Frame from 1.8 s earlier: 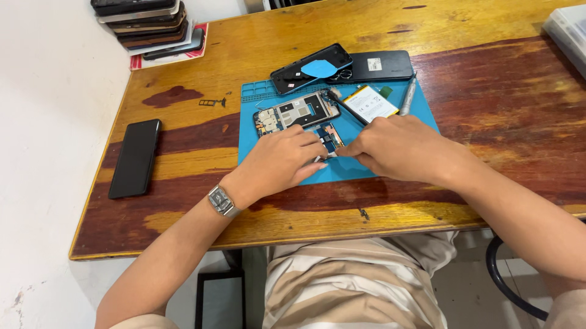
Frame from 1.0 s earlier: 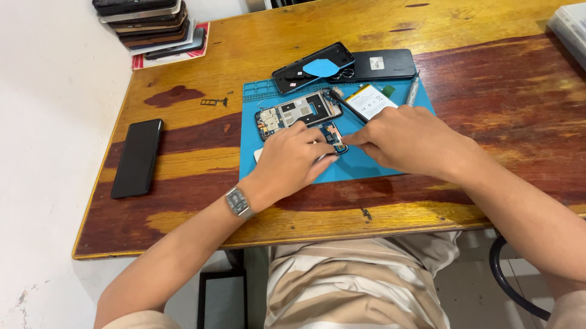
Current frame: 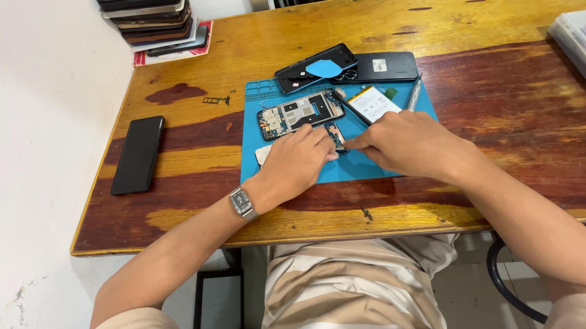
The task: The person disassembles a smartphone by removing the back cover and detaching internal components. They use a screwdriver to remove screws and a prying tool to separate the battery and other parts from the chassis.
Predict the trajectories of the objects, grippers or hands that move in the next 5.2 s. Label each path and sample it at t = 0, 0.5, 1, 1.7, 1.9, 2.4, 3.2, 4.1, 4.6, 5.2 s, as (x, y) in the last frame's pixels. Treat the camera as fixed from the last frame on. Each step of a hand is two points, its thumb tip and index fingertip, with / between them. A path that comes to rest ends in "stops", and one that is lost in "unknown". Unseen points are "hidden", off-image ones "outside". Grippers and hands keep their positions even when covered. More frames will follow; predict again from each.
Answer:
left hand: (334, 159)/(327, 153) (332, 157)/(327, 151) (328, 156)/(322, 153) (324, 155)/(320, 152) (325, 156)/(320, 153) (316, 150)/(316, 149) (329, 164)/(327, 159) (321, 157)/(320, 155) (321, 157)/(317, 154) (315, 155)/(314, 152)

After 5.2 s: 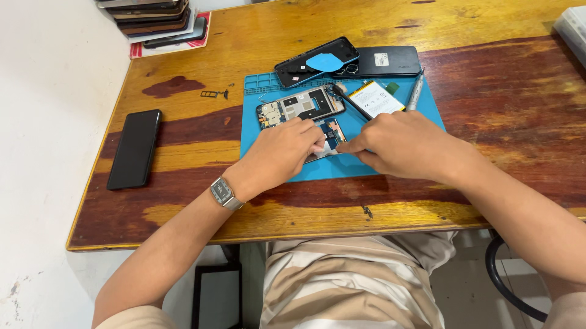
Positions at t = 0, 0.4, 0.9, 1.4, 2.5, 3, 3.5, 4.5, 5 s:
left hand: (316, 150)/(314, 147) (317, 149)/(313, 145) (318, 145)/(316, 140) (320, 149)/(316, 147) (324, 157)/(324, 153) (326, 162)/(324, 157) (317, 159)/(320, 155) (325, 159)/(320, 155) (320, 156)/(319, 150)

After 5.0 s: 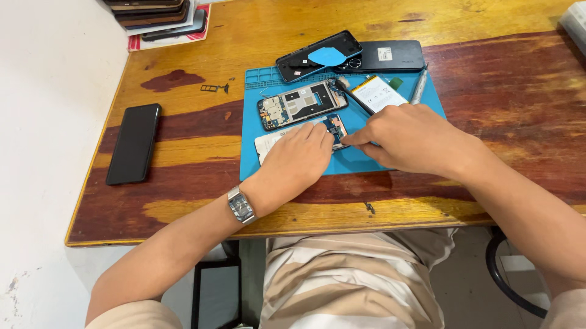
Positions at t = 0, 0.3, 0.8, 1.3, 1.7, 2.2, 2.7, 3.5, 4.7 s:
left hand: (323, 152)/(322, 146) (325, 150)/(323, 144) (297, 120)/(286, 114) (322, 165)/(328, 151) (321, 166)/(323, 154) (321, 158)/(323, 153) (311, 157)/(315, 157) (321, 157)/(323, 153) (317, 157)/(319, 153)

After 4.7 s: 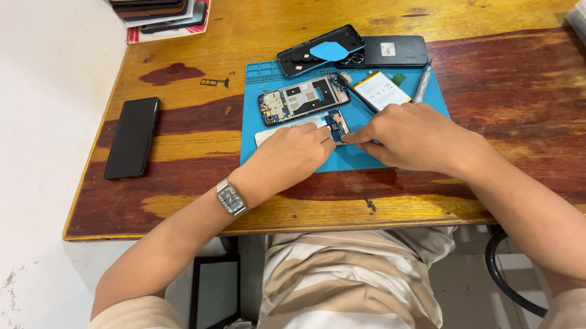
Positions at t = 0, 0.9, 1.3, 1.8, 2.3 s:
right hand: (367, 148)/(342, 142) (366, 147)/(344, 140) (369, 145)/(345, 139) (364, 138)/(346, 115) (393, 282)/(379, 258)

